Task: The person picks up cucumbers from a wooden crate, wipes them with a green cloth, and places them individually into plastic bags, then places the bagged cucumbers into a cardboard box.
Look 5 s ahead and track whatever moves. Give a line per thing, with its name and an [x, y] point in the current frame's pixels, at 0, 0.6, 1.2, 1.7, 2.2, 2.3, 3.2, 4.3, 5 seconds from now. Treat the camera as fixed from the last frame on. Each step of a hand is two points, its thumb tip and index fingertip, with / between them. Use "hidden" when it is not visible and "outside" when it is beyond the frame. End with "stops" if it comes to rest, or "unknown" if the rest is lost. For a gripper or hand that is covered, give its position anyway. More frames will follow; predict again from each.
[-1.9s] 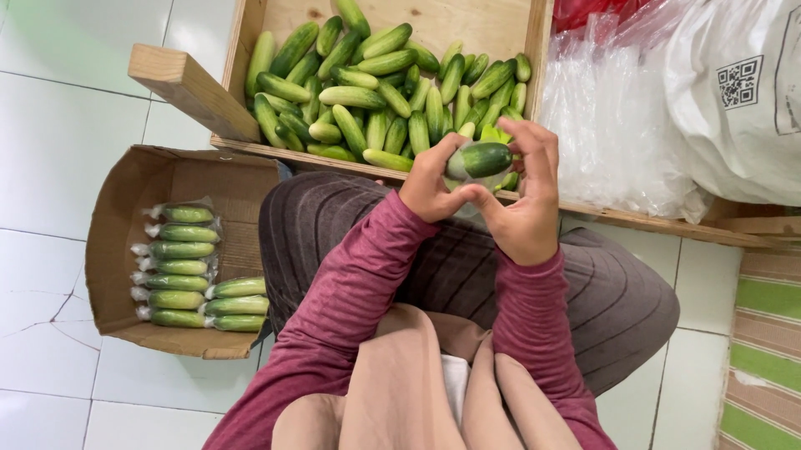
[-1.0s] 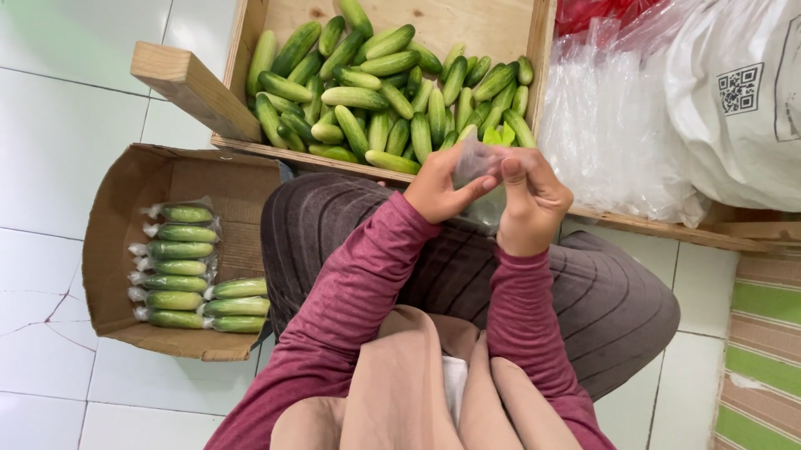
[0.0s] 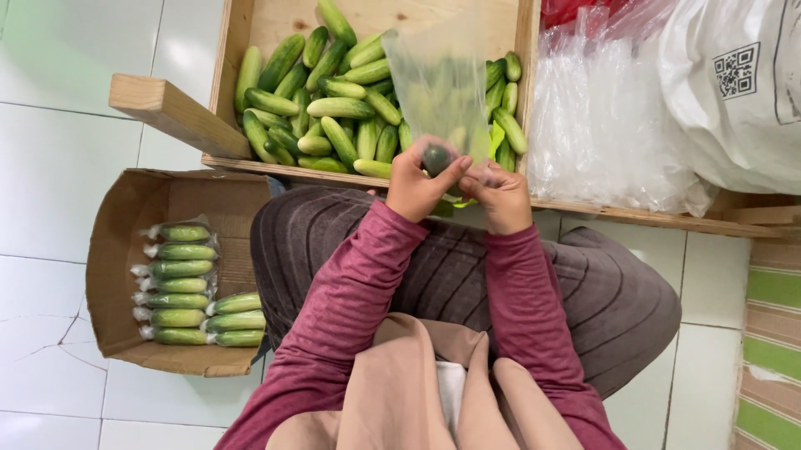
dark green cucumber: [437, 162] [424, 160] [430, 161] [448, 166] [457, 174] [458, 175] [436, 162] [438, 163] [425, 158]
clear plastic bag: [441, 110] [421, 112] [438, 121] [481, 118] [501, 131] [501, 132] [443, 110] [445, 114] [425, 97]
left hand: [469, 159]/[454, 154] [449, 144]/[435, 136] [454, 151]/[443, 139] [471, 166]/[463, 156] [477, 190]/[475, 162] [477, 189]/[476, 166] [474, 152]/[467, 130] [468, 146]/[471, 136] [430, 133]/[445, 139]
right hand: [457, 180]/[462, 172] [450, 179]/[455, 167] [482, 168]/[480, 148] [481, 163]/[487, 162] [492, 166]/[491, 156] [513, 160]/[511, 153] [455, 182]/[461, 153] [472, 162]/[469, 150] [435, 180]/[439, 160]

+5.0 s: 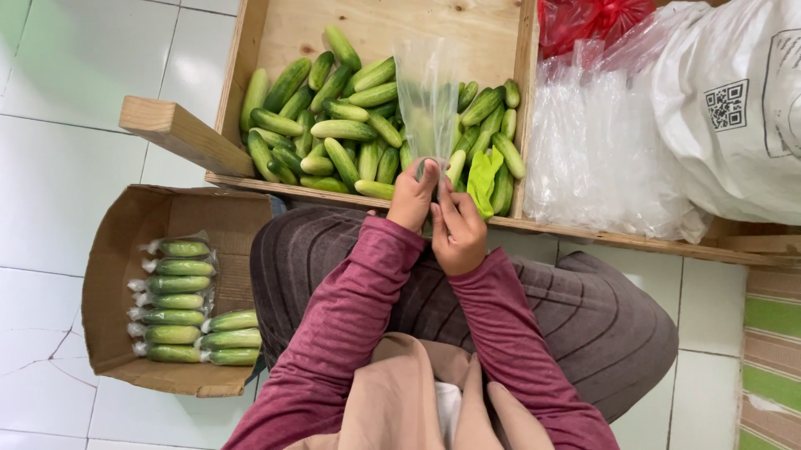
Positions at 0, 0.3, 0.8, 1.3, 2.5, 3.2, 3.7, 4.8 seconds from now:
dark green cucumber: [427, 181] [429, 175] [448, 182] [436, 188] [470, 226] hidden hidden hidden
clear plastic bag: [428, 122] [430, 116] [452, 136] [433, 139] [515, 207] [512, 217] [492, 200] [456, 193]
left hand: [432, 157]/[446, 162] [433, 157]/[439, 149] [421, 159]/[451, 146] [464, 173]/[464, 164] [504, 237]/[485, 237] [497, 238]/[487, 228] [482, 201]/[469, 214] [435, 181]/[447, 174]
right hand: [437, 203]/[440, 184] [426, 206]/[440, 173] [440, 203]/[464, 173] [443, 215]/[449, 189] [562, 195]/[556, 182] [498, 201]/[495, 206] [538, 203]/[523, 198] [486, 221]/[468, 197]

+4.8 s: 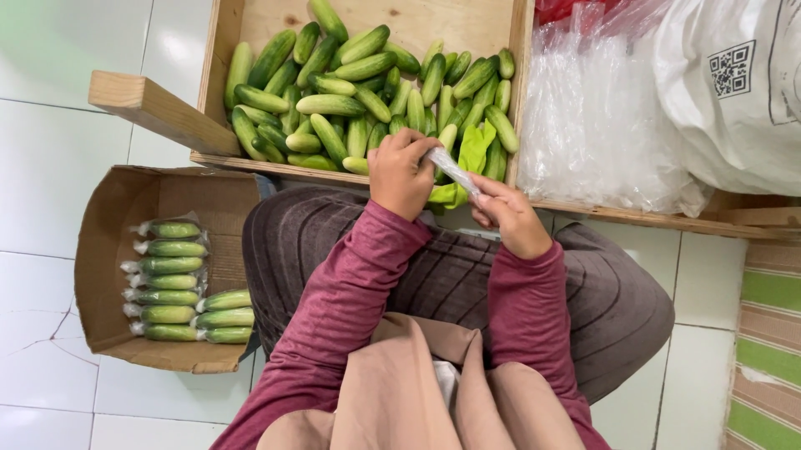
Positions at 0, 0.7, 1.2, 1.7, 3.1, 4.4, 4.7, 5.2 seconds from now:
dark green cucumber: hidden [472, 202] [478, 135] [472, 155] [451, 190] [452, 193] [451, 193] hidden
clear plastic bag: [449, 169] [473, 195] [475, 135] [468, 154] [456, 172] [458, 176] [455, 172] [471, 168]
left hand: [428, 157]/[439, 149] [445, 160]/[449, 156] [433, 139]/[434, 140] [437, 139]/[432, 139] [465, 161]/[463, 153] [465, 162]/[463, 155] [456, 153]/[456, 144] [469, 163]/[474, 144]
right hand: [480, 198]/[462, 173] [474, 171]/[469, 157] [453, 173]/[451, 165] [446, 173]/[444, 165] [470, 164]/[469, 168] [471, 164]/[473, 160] [464, 163]/[466, 161] [483, 166]/[483, 157]

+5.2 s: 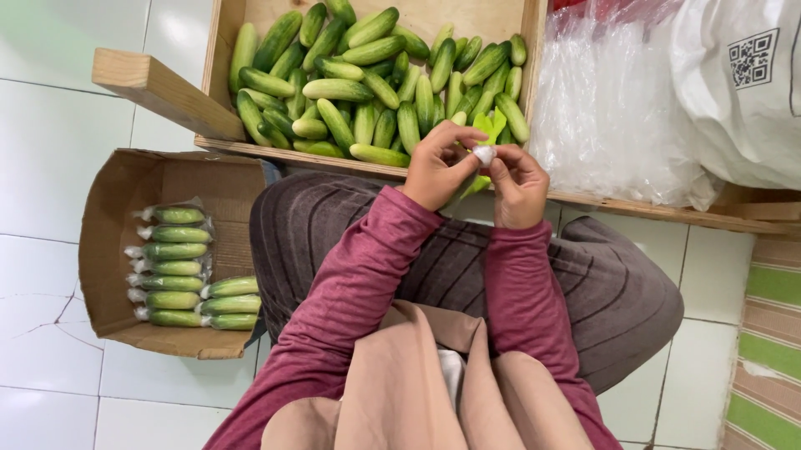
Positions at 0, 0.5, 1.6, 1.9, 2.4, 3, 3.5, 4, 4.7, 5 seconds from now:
dark green cucumber: hidden hidden [430, 160] [268, 173] [205, 271] [254, 263] [244, 262] [232, 259] stops
clear plastic bag: [482, 157] [500, 163] [423, 150] [260, 170] [201, 272] [249, 263] [240, 262] [227, 259] stops
left hand: [480, 152]/[486, 132] [494, 166]/[501, 142] [373, 131]/[355, 99] [189, 184]/[206, 165] [281, 268]/[273, 271] [278, 284]/[278, 283] [274, 280]/[275, 277] [238, 242]/[234, 231] [468, 163]/[455, 155] [454, 144]/[445, 144]
right hand: [493, 155]/[493, 146] [516, 149]/[507, 149] [450, 195]/[437, 181] [287, 206]/[284, 176] [206, 272]/[210, 267] [258, 255]/[263, 251] [236, 253]/[240, 248] [186, 218]/[168, 216] [484, 139]/[487, 136] [463, 147]/[482, 142]

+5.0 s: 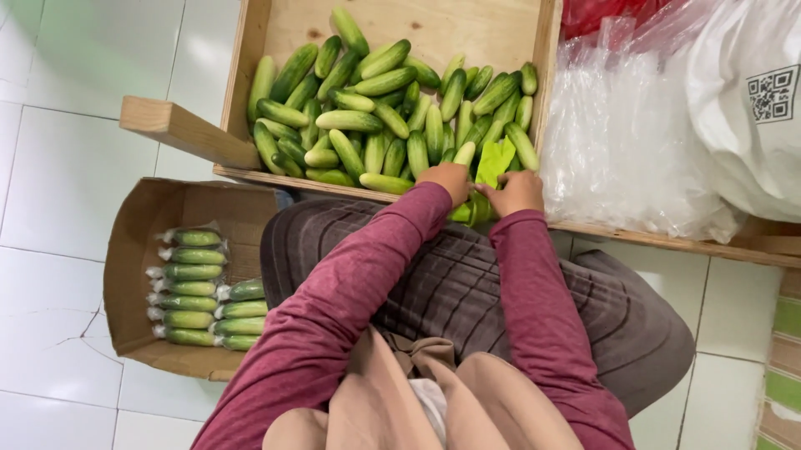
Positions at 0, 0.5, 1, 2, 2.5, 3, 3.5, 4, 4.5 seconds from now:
lime green cloth: [491, 171] [484, 177] [483, 172] [513, 169] [420, 176] [464, 152] [467, 150] [505, 160] [442, 159]
light green cucumber: hidden hidden hidden [439, 159] [450, 182] [458, 201] [459, 200] [472, 182] hidden
left hand: [471, 184]/[462, 183] [437, 144]/[427, 138] [417, 119]/[416, 98] [422, 107]/[451, 120] [440, 149]/[457, 149] [467, 148]/[479, 143] [471, 150]/[478, 138] [484, 155]/[490, 150] [468, 154]/[478, 146]
right hand: [480, 188]/[500, 182] [479, 180]/[494, 158] [468, 187]/[485, 159] [564, 172]/[550, 158] [415, 199]/[407, 181] [467, 157]/[473, 127] [474, 158]/[487, 122] [546, 167]/[521, 163] [428, 183]/[448, 186]

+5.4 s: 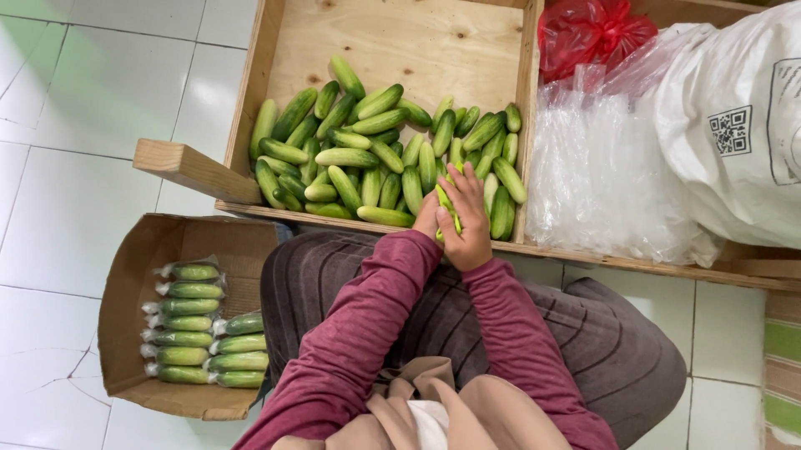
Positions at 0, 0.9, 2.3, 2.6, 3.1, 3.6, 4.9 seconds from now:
lime green cloth: [448, 207] [430, 209] [493, 194] [439, 200] [480, 188] [481, 199] [472, 199]
left hand: [448, 188]/[460, 185] [452, 199]/[447, 184] [488, 206]/[491, 205] [436, 189]/[442, 183] [465, 198]/[468, 189] [463, 198]/[457, 186] [461, 184]/[475, 171]
right hand: [439, 204]/[438, 177] [421, 216]/[421, 189] [509, 185]/[501, 177] [435, 209]/[445, 178] [473, 190]/[483, 180] [474, 188]/[478, 198] [479, 191]/[468, 205]

